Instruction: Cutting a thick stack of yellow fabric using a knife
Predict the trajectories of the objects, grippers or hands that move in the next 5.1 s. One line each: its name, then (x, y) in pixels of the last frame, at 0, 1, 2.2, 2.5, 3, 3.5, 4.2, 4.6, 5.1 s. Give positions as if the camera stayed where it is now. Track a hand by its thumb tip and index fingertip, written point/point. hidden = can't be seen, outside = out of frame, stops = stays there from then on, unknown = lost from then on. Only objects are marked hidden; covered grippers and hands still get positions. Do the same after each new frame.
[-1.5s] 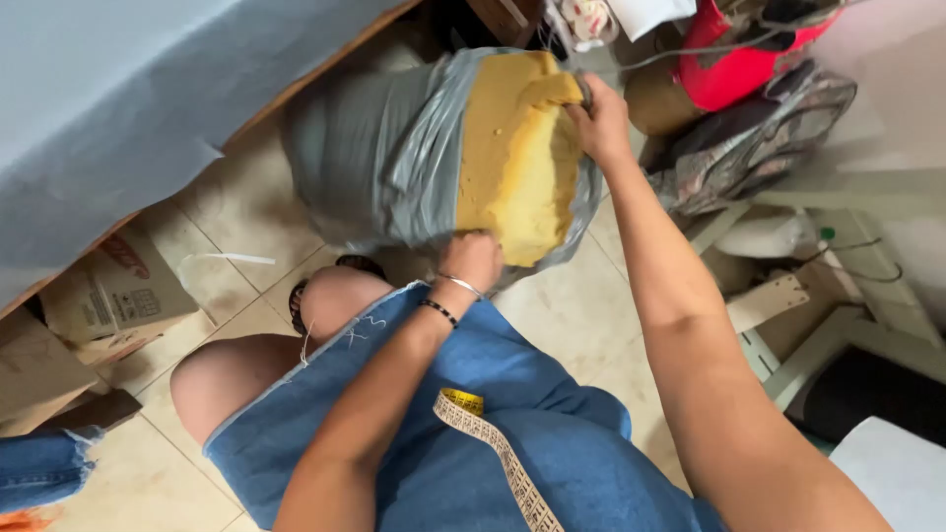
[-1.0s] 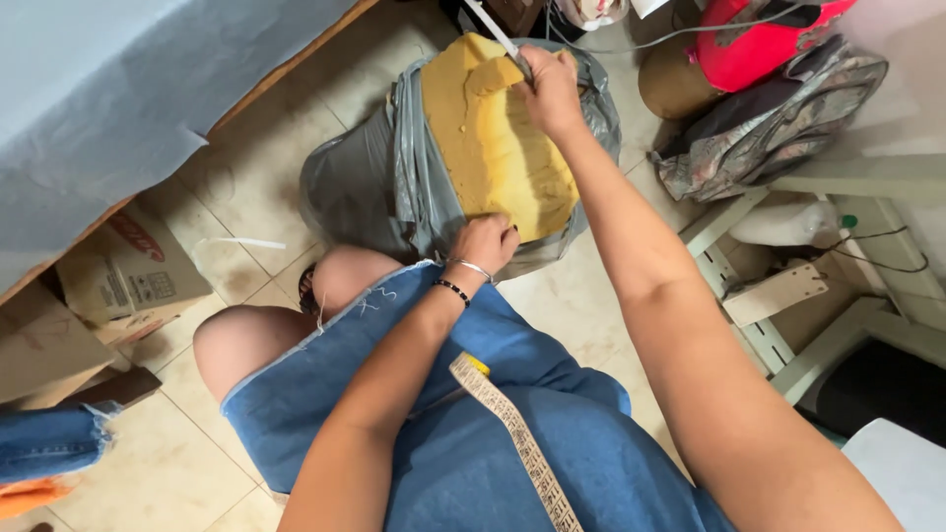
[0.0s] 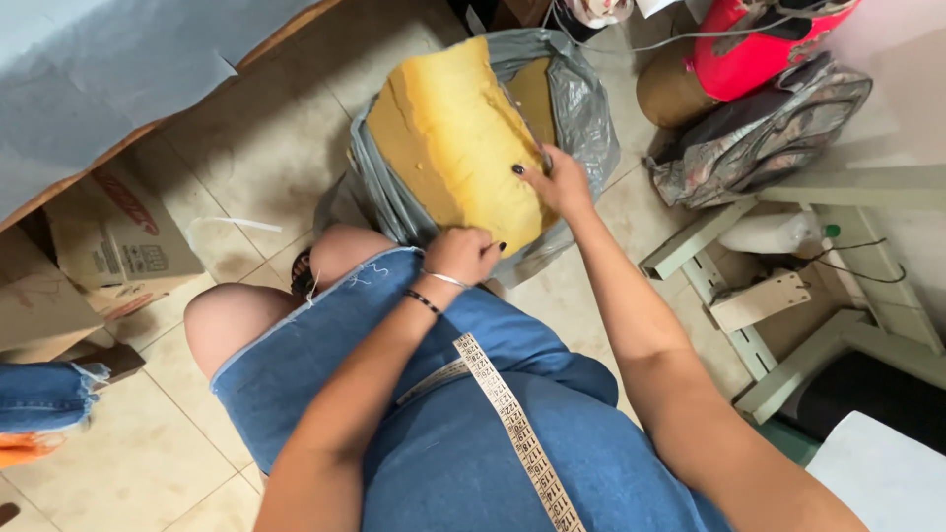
yellow foam block: (466, 148) (394, 117) (391, 117) (391, 117) (393, 116) (398, 122) (392, 117) (393, 110) (396, 108)
kitchen knife: (542, 154) (482, 121) (485, 115) (481, 121) (456, 130) (464, 149) (456, 198) (451, 197) (461, 139)
grey plastic bag of foam: (495, 163) (536, 148) stops
left hand: (498, 244)/(486, 253) (378, 181)/(355, 156) (425, 114)/(413, 132) (425, 116)/(412, 135) (426, 114)/(414, 134) (427, 116)/(415, 136) (415, 102)/(404, 125) (429, 147)/(414, 163) (412, 144)/(404, 165)
right hand: (521, 171)/(532, 145) (457, 134)/(453, 131) (499, 156)/(501, 118) (489, 149)/(492, 126) (471, 151)/(458, 121) (485, 178)/(472, 151) (472, 218)/(457, 188) (465, 219)/(451, 188) (483, 174)/(470, 141)

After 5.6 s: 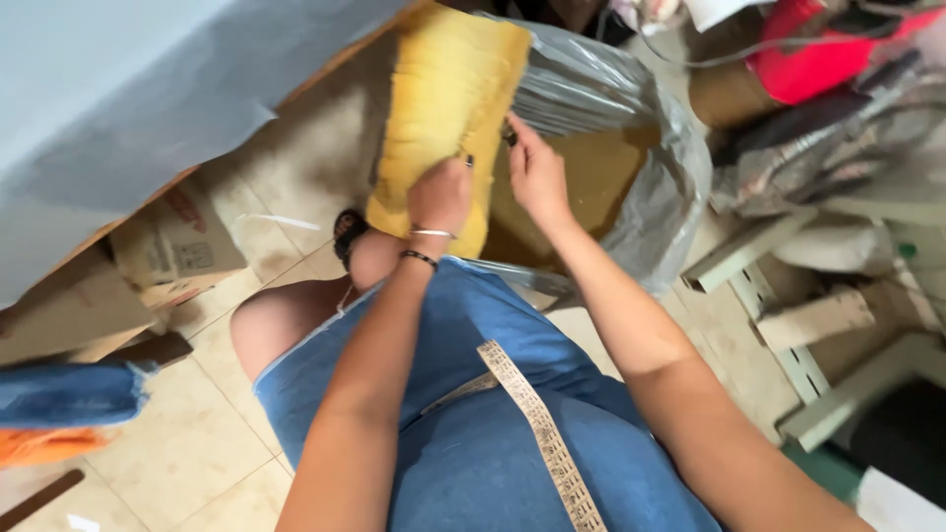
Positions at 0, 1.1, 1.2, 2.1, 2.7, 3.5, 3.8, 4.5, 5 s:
yellow foam block: (448, 126) (439, 126) (445, 126) (461, 138) (461, 139) (460, 135) (461, 138) (476, 144) (484, 149)
kitchen knife: (508, 134) (544, 135) (534, 114) (475, 164) (486, 154) (530, 206) (521, 140) (498, 174) (527, 242)
left hand: (466, 166)/(461, 182) (457, 160)/(452, 171) (465, 162)/(460, 172) (432, 129)/(428, 145) (434, 165)/(414, 171) (494, 153)/(466, 123) (478, 156)/(465, 132) (472, 171)/(471, 151) (487, 181)/(484, 150)
right hand: (518, 148)/(506, 113) (563, 177)/(557, 137) (550, 149)/(541, 110) (532, 191)/(506, 176) (527, 195)/(505, 172) (570, 244)/(545, 217) (561, 182)/(541, 151) (522, 202)/(500, 174) (547, 278)/(529, 243)

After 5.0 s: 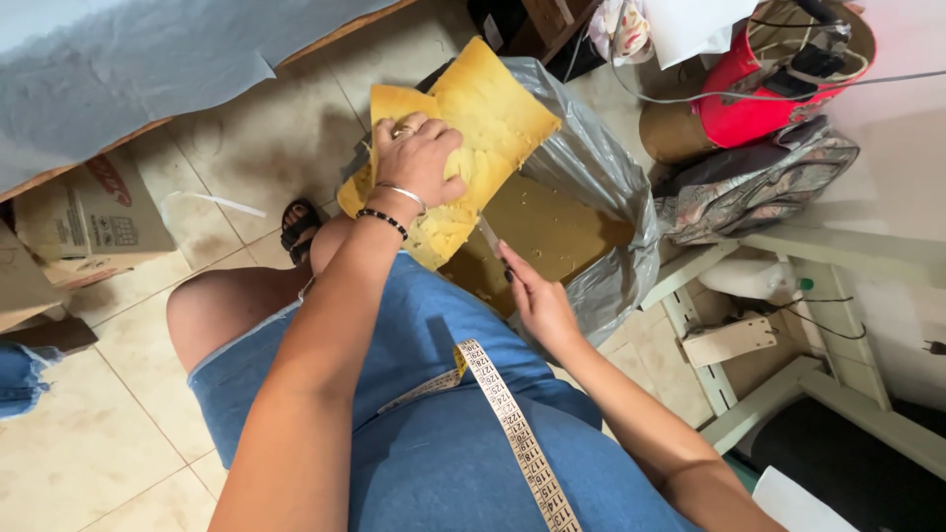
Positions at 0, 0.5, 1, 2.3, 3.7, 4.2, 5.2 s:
yellow foam block: (455, 148) (446, 141) (445, 143) (447, 145) (432, 144) (447, 157) (433, 144)
kitchen knife: (494, 242) (511, 135) (464, 142) (512, 170) (444, 154) (474, 222) (445, 187)
left hand: (455, 180)/(455, 148) (443, 208)/(437, 135) (419, 154)/(431, 156) (416, 158)/(415, 162) (410, 148)/(406, 156) (414, 157)/(412, 171) (436, 213)/(404, 163)
right hand: (510, 279)/(496, 243) (540, 188)/(531, 151) (492, 164)/(472, 142) (547, 220)/(530, 188) (453, 150)/(427, 131) (497, 268)/(478, 235) (473, 232)/(456, 202)

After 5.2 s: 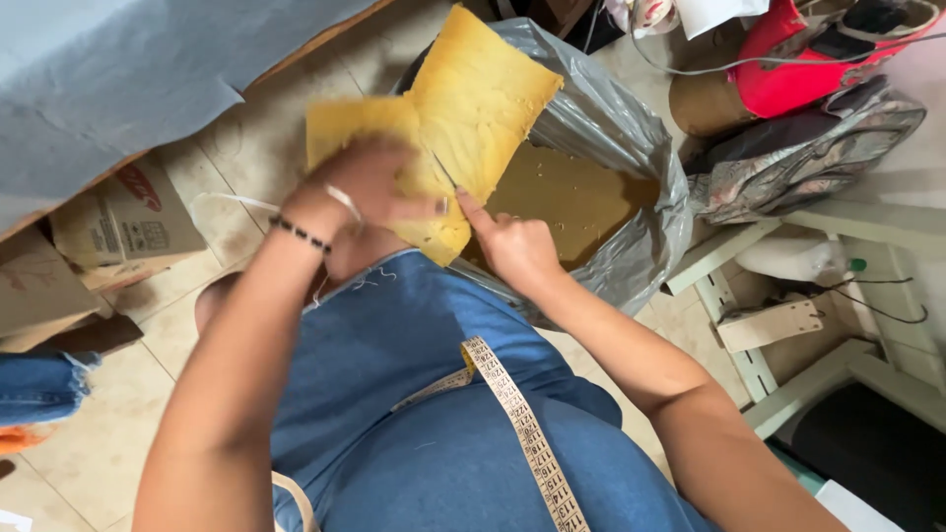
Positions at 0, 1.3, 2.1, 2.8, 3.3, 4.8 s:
yellow foam block: (436, 140) (459, 157) (453, 165) (452, 170) (465, 175) (452, 180)
kitchen knife: (452, 183) (474, 235) (456, 150) (410, 142) (501, 269) (482, 177)
left hand: (441, 213)/(409, 160) (430, 139)/(420, 151) (427, 159)/(414, 174) (429, 164)/(416, 174) (432, 162)/(419, 172) (426, 177)/(415, 189)
right hand: (483, 228)/(464, 198) (497, 273)/(471, 234) (495, 188)/(472, 160) (456, 180)/(427, 157) (522, 299)/(501, 267) (521, 222)/(501, 193)

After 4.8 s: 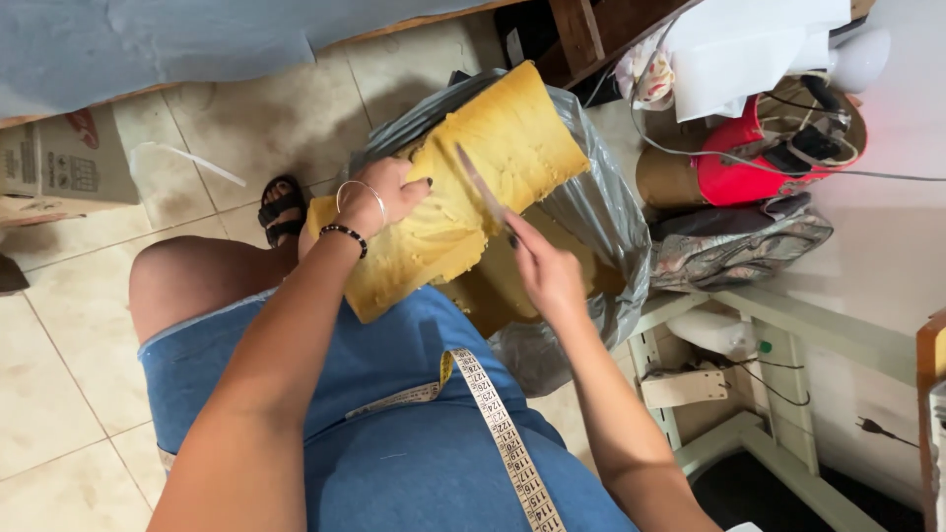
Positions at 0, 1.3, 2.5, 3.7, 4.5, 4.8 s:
yellow foam block: (451, 192) (455, 191) (461, 205) (442, 181) (428, 174) (433, 173)
kitchen knife: (488, 197) (468, 162) (492, 297) (461, 195) (515, 291) (459, 244)
left hand: (427, 183)/(409, 192) (427, 188)/(404, 194) (432, 186)/(404, 187) (445, 229)/(442, 229) (409, 238)/(423, 220) (427, 278)/(437, 228)
right hand: (515, 248)/(502, 215) (503, 205)/(487, 175) (506, 324)/(491, 289) (478, 235)/(470, 199) (542, 343)/(529, 306) (483, 297)/(471, 264)

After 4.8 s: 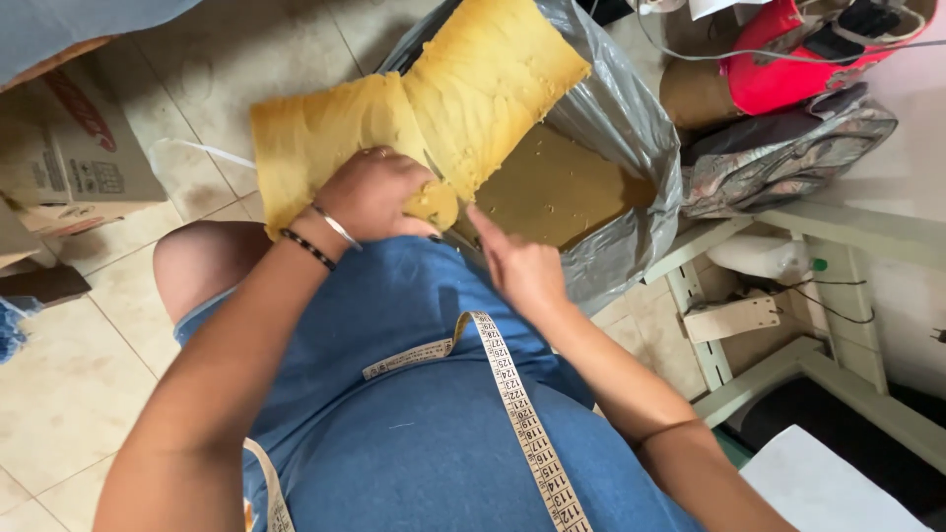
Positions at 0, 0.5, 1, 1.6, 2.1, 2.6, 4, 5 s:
yellow foam block: (417, 121) (434, 135) (436, 145) (435, 143) (444, 151) (424, 155) (453, 169) (451, 157)
kitchen knife: (452, 192) (442, 212) (491, 173) (382, 106) (482, 247) (464, 243) (453, 159) (478, 201)
left hand: (428, 232)/(431, 179) (456, 158)/(391, 117) (411, 157)/(382, 158) (417, 157)/(385, 166) (414, 152)/(386, 161) (427, 165)/(381, 154) (438, 176)/(407, 182) (424, 158)/(399, 166)
right hand: (486, 244)/(467, 212) (484, 275)/(451, 235) (527, 224)/(513, 187) (426, 143)/(403, 115) (506, 277)/(484, 245) (482, 272)/(464, 237) (488, 197)/(464, 163) (475, 224)/(474, 218)

